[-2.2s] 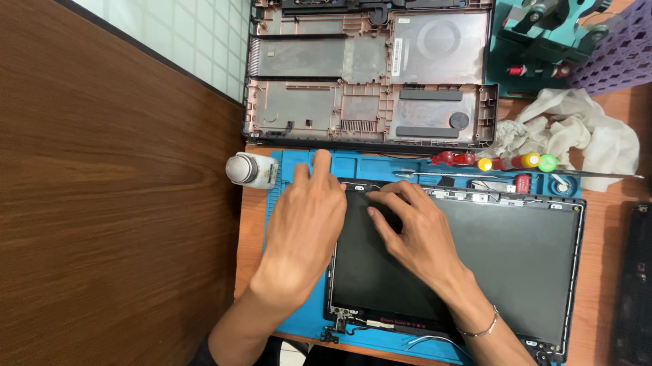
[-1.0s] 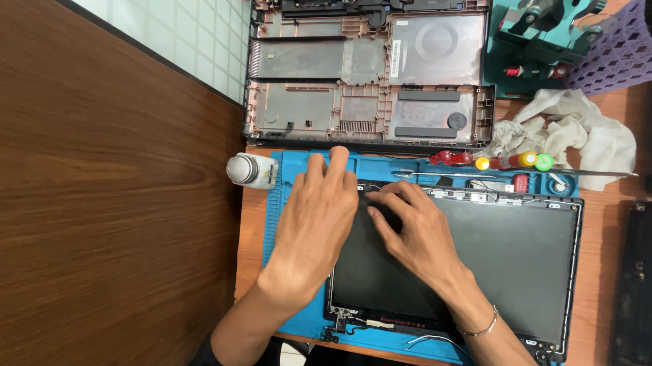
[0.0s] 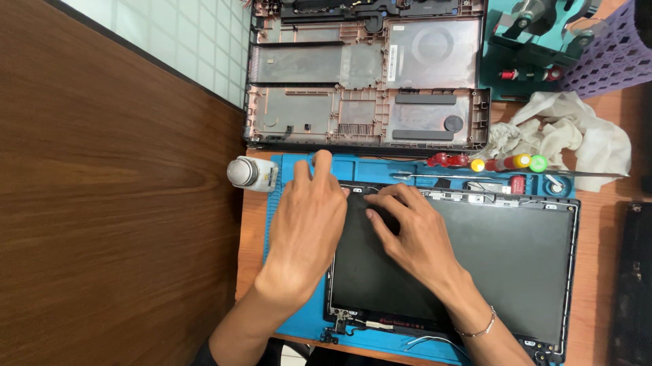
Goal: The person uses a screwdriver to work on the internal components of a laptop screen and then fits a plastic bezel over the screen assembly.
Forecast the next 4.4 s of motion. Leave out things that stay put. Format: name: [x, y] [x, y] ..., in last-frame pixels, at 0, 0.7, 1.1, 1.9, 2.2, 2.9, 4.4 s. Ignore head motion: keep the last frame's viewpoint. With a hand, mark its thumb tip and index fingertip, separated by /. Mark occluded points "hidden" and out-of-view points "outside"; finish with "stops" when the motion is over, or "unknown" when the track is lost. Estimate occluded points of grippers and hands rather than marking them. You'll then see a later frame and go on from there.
lime green screwdriver: hidden hidden hidden hidden [317, 209] [388, 254] outside
left hand: [337, 193]/[320, 194] [321, 202]/[320, 197] [322, 199]/[321, 197] [324, 196]/[320, 200] [321, 213]/[307, 209] [380, 264]/[373, 257] outside
right hand: [371, 214]/[370, 200] [370, 215]/[369, 201] [374, 214]/[372, 202] [381, 216]/[379, 203] [392, 214]/[392, 201] [529, 301]/[537, 298] outside

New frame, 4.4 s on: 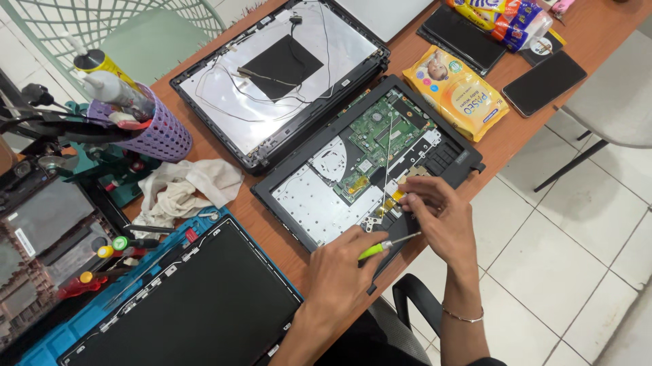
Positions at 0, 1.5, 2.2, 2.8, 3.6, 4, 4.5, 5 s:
lime green screwdriver: [377, 249] [242, 365] [193, 254] [208, 244] stops
left hand: [383, 252]/[383, 237] [262, 355]/[263, 345] [200, 250]/[203, 235] [208, 248]/[213, 227] stops
right hand: [410, 194]/[409, 181] [272, 296]/[263, 266] [278, 304]/[271, 282] [282, 300]/[274, 283] [293, 345]/[291, 305] [296, 349]/[293, 320] [299, 345]/[292, 324] [329, 343]/[287, 325]

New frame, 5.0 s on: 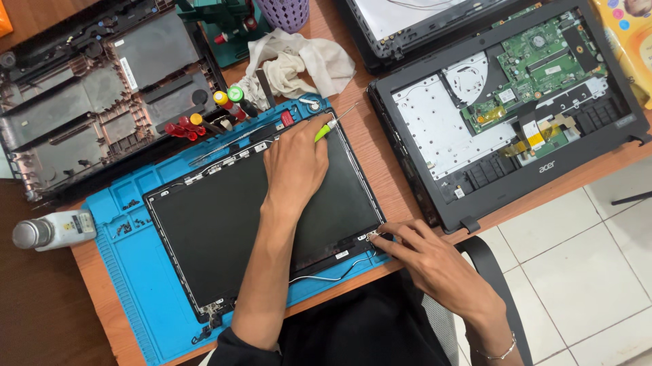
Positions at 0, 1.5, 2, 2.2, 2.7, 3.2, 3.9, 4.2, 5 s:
lime green screwdriver: [323, 132] [320, 135] [288, 178] [239, 226] [138, 313] [84, 318] [43, 279] [46, 275] [119, 266]
left hand: [322, 136]/[328, 115] [318, 139]/[328, 111] [283, 179]/[283, 181] [243, 225]/[246, 215] [141, 306]/[140, 303] [79, 312]/[86, 308] [34, 277]/[39, 278] [37, 272]/[40, 273] [116, 263]/[113, 262]
right hand: [411, 265]/[374, 235] [397, 266]/[379, 236] [376, 264]/[383, 212] [350, 246]/[353, 202] [244, 261]/[238, 225] [198, 247]/[192, 224] [165, 236]/[156, 217] [171, 230]/[165, 213] [191, 246]/[189, 227]

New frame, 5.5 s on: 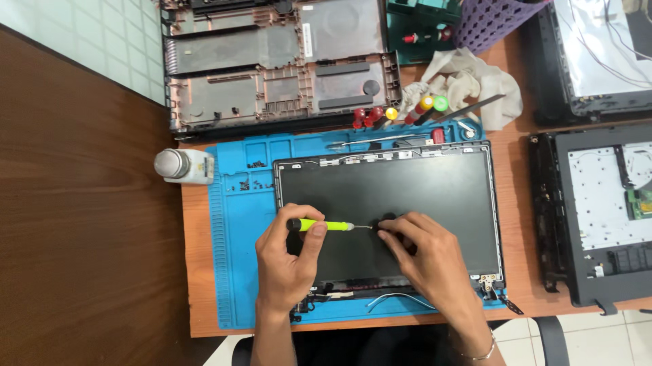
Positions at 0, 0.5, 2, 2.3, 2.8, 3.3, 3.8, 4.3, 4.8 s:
lime green screwdriver: [326, 226] [347, 230] [446, 280] [471, 286] [522, 305] [529, 304] [523, 290] [528, 312] hidden
small black screw: [371, 227] [393, 235] [496, 279] [520, 284] [555, 296] hidden hidden hidden hidden
left hand: [323, 222]/[317, 219] [352, 229]/[344, 225] [451, 283]/[436, 267] [479, 289]/[464, 272] [534, 310]/[522, 293] [545, 314]/[531, 299] [537, 298]/[524, 284] [528, 321]/[536, 309] [514, 297]/[492, 285]
right hand: [382, 235]/[383, 224] [401, 243]/[402, 220] [483, 282]/[486, 263] [504, 282]/[505, 266] [521, 290]/[530, 270] [554, 287]/[547, 258] [556, 315]/[531, 276] [553, 325]/[527, 278] [547, 330]/[516, 282]

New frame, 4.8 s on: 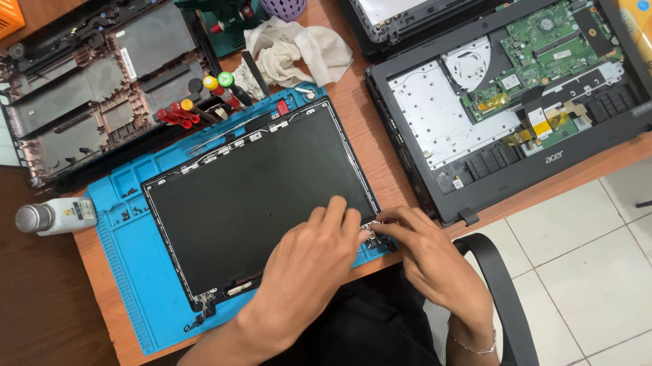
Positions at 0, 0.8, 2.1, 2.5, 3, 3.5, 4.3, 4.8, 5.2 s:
left hand: [364, 237]/[340, 234] [355, 239]/[336, 241] [352, 244]/[346, 241] [356, 244]/[343, 241] [357, 247]/[352, 240] [371, 248]/[366, 237] [364, 242]/[358, 232] [376, 249]/[350, 233] [364, 242]/[345, 230]
right hand: [410, 258]/[376, 224] [416, 263]/[376, 229] [416, 263]/[378, 234] [418, 266]/[375, 233] [417, 263]/[380, 238] [416, 265]/[381, 238] [417, 265]/[380, 237] stops

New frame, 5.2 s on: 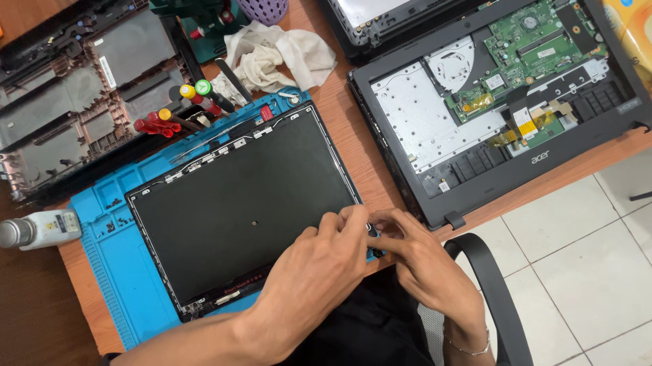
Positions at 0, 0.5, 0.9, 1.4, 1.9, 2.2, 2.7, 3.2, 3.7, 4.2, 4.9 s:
lime green screwdriver: hidden hidden hidden hidden hidden [272, 229] [202, 242] [199, 245] [216, 246] [244, 248] [244, 249]
small black screw: [254, 223] [254, 223] [254, 223] [254, 223] [254, 223] [254, 223] [254, 223] [256, 229] [272, 232] [303, 237] [305, 237]
left hand: [349, 247]/[329, 236] [351, 253]/[343, 235] [378, 260]/[343, 238] [365, 254]/[336, 237] [310, 244]/[313, 236] [281, 237]/[267, 237] [205, 245]/[196, 246] [205, 249]/[196, 250] [217, 250]/[209, 248] [244, 254]/[234, 250] [246, 255]/[236, 250]
right hand: [404, 267]/[363, 239] [403, 268]/[366, 242] [404, 267]/[364, 239] [405, 268]/[363, 238] [402, 262]/[360, 230] [366, 238]/[354, 221] [311, 240]/[308, 219] [294, 240]/[290, 219] [293, 246]/[289, 217] [295, 247]/[299, 234] [301, 243]/[303, 236]

